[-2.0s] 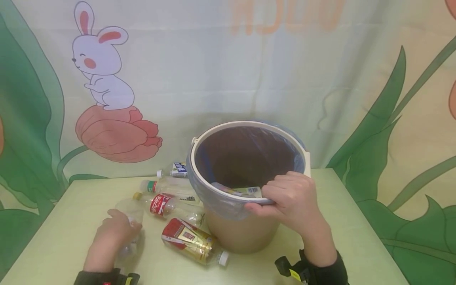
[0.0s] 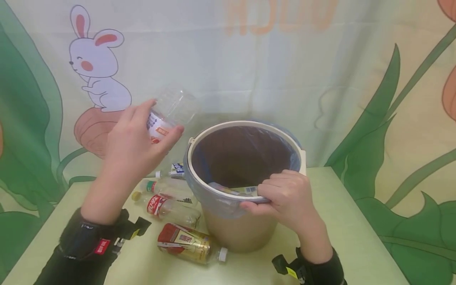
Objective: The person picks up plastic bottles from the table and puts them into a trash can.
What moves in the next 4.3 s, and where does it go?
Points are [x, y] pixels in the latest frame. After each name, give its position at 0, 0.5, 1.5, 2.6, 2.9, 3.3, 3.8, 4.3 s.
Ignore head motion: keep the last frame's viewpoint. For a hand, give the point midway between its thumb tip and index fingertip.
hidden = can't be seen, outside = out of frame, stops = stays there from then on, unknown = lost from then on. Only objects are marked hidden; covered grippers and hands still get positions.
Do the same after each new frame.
clear bottle with white and blue label: [160, 125] [232, 131] [249, 169] [245, 177] [245, 175] [244, 171] [244, 171] [233, 173]
left hand: [170, 118] [237, 126] [250, 166] [241, 173] [241, 170] [242, 168] [242, 167] [244, 157]

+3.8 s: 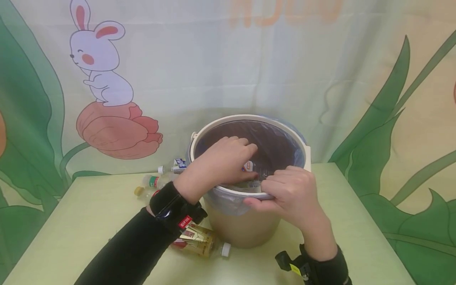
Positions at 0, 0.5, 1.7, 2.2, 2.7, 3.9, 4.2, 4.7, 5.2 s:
clear bottle with white and blue label: [248, 167] [237, 169] stops
left hand: [246, 164] [247, 154] [179, 171] [175, 194] [184, 209] [190, 229] [189, 232] [196, 236] [196, 236]

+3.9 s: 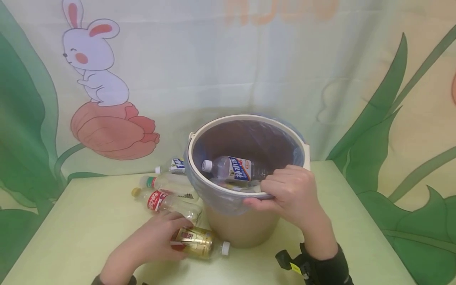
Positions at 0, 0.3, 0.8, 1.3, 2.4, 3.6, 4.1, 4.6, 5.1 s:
bottle with red and gold label: [192, 241] [192, 244] [194, 245] [194, 246] [177, 232] [156, 209] [151, 204] [142, 142] [220, 123]
left hand: [188, 230] [188, 233] [195, 237] [195, 237] [182, 226] [162, 206] [156, 200] [148, 145] [213, 129]
right hand: [253, 195] [253, 195] [253, 195] [253, 195] [253, 195] [251, 190] [263, 183] [265, 192] [268, 191]

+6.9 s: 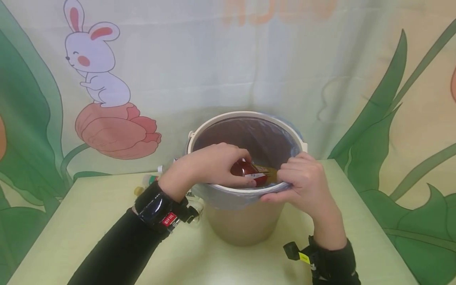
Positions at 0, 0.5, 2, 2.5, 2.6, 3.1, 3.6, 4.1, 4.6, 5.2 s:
cola bottle with yellow cap: [142, 192] [142, 192] [142, 192] [142, 192] [142, 192] [142, 192] [142, 192] [169, 203] [169, 204] [165, 207]
left hand: [243, 172] [245, 165] [176, 146] [166, 171] [165, 174] [163, 180] [168, 185] [174, 192] [177, 195] [178, 201]

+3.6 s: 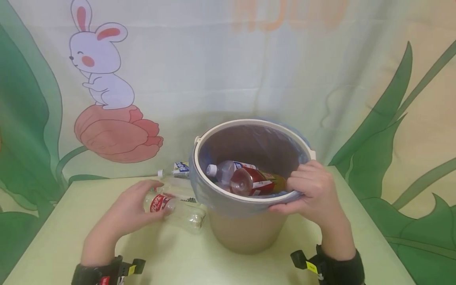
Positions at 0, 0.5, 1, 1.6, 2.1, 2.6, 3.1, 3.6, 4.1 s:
cola bottle with yellow cap: [172, 208] [173, 209] [172, 210] [168, 213] [164, 213] [165, 217] [163, 217] [157, 209] [144, 182]
left hand: [170, 190] [176, 198] [179, 201] [179, 206] [175, 204] [175, 210] [174, 211] [169, 201] [156, 176]

